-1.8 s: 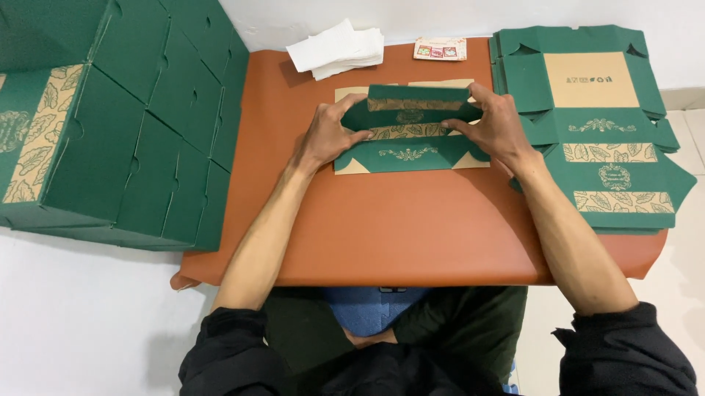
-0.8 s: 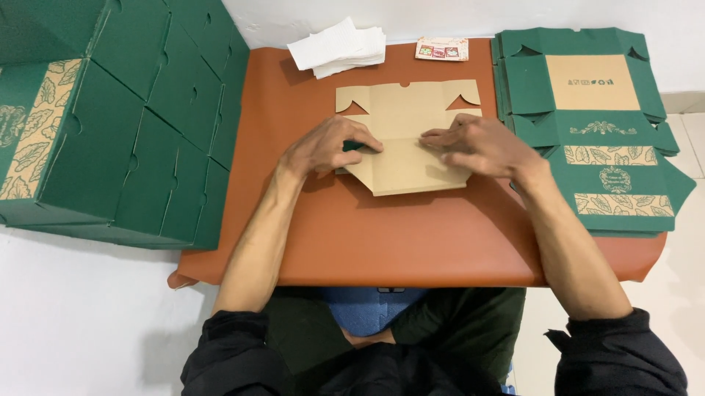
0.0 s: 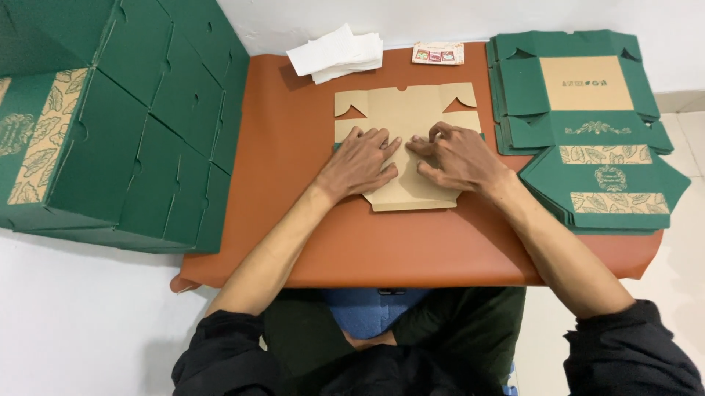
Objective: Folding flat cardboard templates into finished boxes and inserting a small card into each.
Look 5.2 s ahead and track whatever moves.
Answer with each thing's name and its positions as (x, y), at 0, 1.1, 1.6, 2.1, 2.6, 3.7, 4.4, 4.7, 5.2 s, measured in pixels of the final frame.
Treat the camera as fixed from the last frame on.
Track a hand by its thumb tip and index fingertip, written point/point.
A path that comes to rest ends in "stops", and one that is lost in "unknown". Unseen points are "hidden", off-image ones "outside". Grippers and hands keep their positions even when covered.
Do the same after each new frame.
green and kraft cardboard box template: (408, 145) (407, 157) (403, 186) (399, 177) (395, 191) (392, 185) (410, 171) (411, 163) (409, 161)
left hand: (395, 167)/(400, 143) (402, 179)/(410, 161) (398, 202)/(403, 191) (387, 185)/(390, 162) (381, 166)/(408, 146) (331, 106)/(303, 97) (316, 100)/(331, 83) (352, 128)/(353, 99) (366, 125)/(373, 116)
right hand: (421, 166)/(409, 147) (428, 139)/(418, 132) (407, 156)/(406, 144) (424, 144)/(442, 147) (402, 178)/(396, 133) (420, 155)/(408, 130) (449, 107)/(459, 96) (452, 106)/(459, 105) (462, 89)/(463, 90)

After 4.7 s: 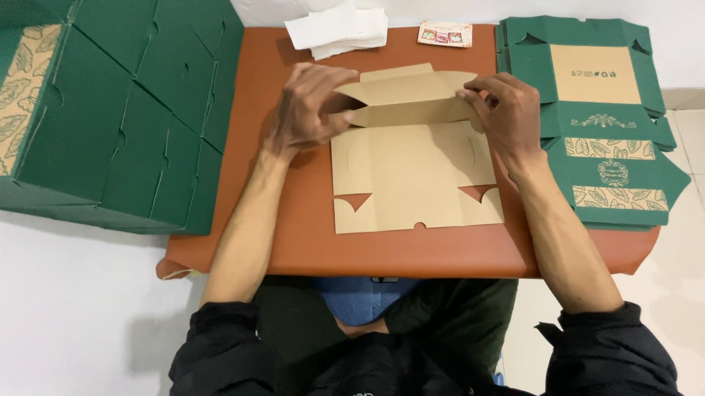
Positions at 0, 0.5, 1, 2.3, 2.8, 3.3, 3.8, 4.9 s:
green and kraft cardboard box template: (414, 150) (411, 148) (412, 148) (405, 153) (406, 152) (413, 145) (417, 148) (416, 132)
left hand: (354, 111)/(356, 79) (369, 108)/(376, 99) (372, 112)/(380, 95) (369, 110)/(373, 90) (373, 117)/(378, 99) (373, 117)/(379, 101) (393, 153)/(398, 144) (381, 158)/(377, 156)
right hand: (458, 92)/(466, 91) (471, 74)/(472, 74) (481, 55)/(478, 50) (396, 225)/(399, 208) (330, 230)/(344, 195) (401, 220)/(403, 204) (422, 231)/(428, 191) (426, 154)/(420, 138)

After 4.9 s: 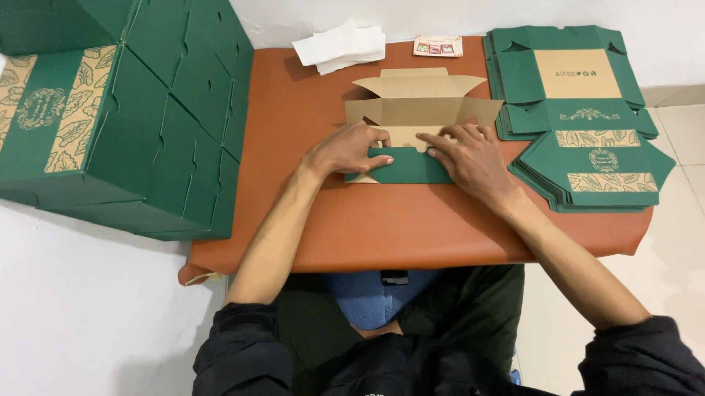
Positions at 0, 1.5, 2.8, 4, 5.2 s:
left hand: (388, 157)/(384, 156) (384, 139)/(384, 142) (384, 182)/(390, 141) (384, 181)/(390, 142) (368, 126)/(385, 102)
right hand: (429, 152)/(423, 138) (428, 198)/(429, 185) (465, 103)/(471, 107) (445, 163)/(434, 148) (417, 147)/(423, 146)

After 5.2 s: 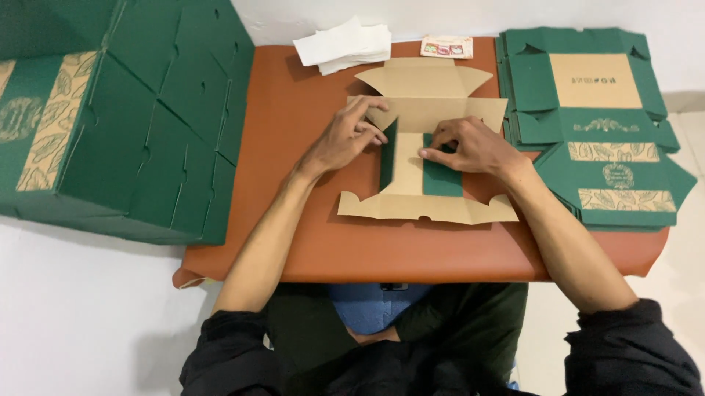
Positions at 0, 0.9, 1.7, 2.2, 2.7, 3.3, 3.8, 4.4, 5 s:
green and kraft cardboard box template: (421, 148) (425, 151) (415, 168) (471, 138) (488, 141) (448, 134) (438, 130) stops
left hand: (370, 132)/(389, 108) (383, 182)/(381, 174) (368, 195)/(385, 170) (385, 148)/(384, 154) (383, 168)/(413, 138) (407, 166)/(384, 168) (400, 163)/(384, 160) (407, 163)/(409, 139) (404, 167)/(418, 142)
right hand: (421, 155)/(427, 154) (412, 180)/(415, 146) (475, 99)/(477, 93) (567, 102)/(558, 106) (570, 177)/(587, 164) (437, 157)/(428, 154) (420, 161)/(415, 158) (415, 166)/(415, 163) (414, 168)/(412, 157)

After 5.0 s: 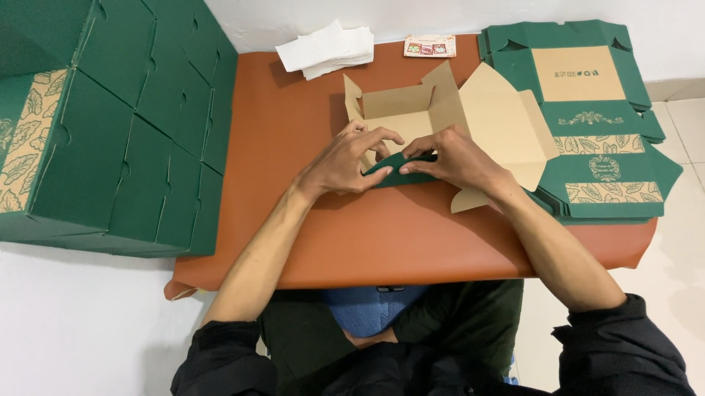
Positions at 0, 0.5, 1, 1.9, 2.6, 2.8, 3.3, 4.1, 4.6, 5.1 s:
green and kraft cardboard box template: (424, 130) (424, 130) (425, 130) (425, 130) (427, 130) (424, 129) (422, 129) (421, 130) (412, 132) (400, 140)
left hand: (391, 169)/(403, 144) (394, 169)/(398, 149) (397, 172)/(396, 151) (398, 177)/(410, 139) (398, 176)/(408, 145) (398, 177)/(409, 145) (398, 177)/(410, 144) (400, 179)/(411, 150) (404, 191)/(396, 185) (342, 130)/(352, 132)
right hand: (401, 170)/(399, 159) (402, 170)/(400, 160) (407, 171)/(402, 159) (489, 168)/(432, 157) (481, 183)/(432, 152) (436, 168)/(430, 159) (450, 161)/(443, 156) (419, 177)/(430, 166) (415, 187)/(417, 185) (428, 180)/(420, 184)

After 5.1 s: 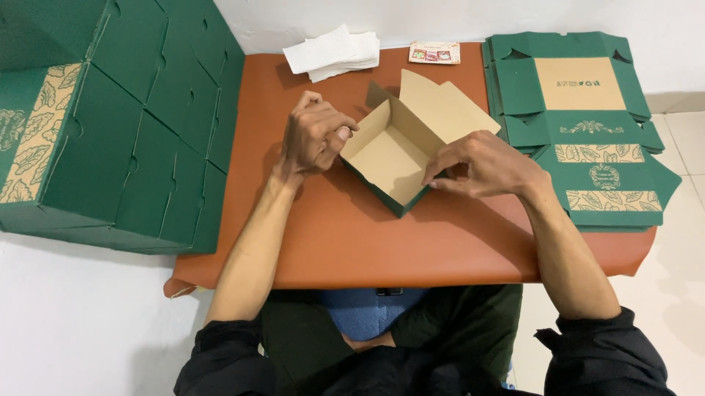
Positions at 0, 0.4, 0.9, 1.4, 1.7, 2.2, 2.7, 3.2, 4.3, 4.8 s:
green and kraft cardboard box template: (403, 143) (396, 162) (396, 162) (367, 144) (368, 141) (368, 143) (369, 142) (369, 141) (385, 135) (386, 132)
left hand: (347, 132)/(356, 135) (372, 173)/(375, 155) (390, 205)/(397, 199) (379, 172)/(387, 169) (379, 173)/(400, 152) (378, 175)/(403, 137) (378, 174)/(403, 136) (379, 173)/(403, 135) (372, 190)/(377, 183) (384, 158)/(367, 162)
right hand: (431, 184)/(423, 187) (453, 151)/(440, 153) (463, 100)/(441, 108) (449, 161)/(415, 164) (427, 179)/(421, 177) (425, 161)/(437, 157) (417, 165)/(422, 157) (412, 166)/(421, 159) (420, 165)/(429, 155) (420, 166)/(426, 159)

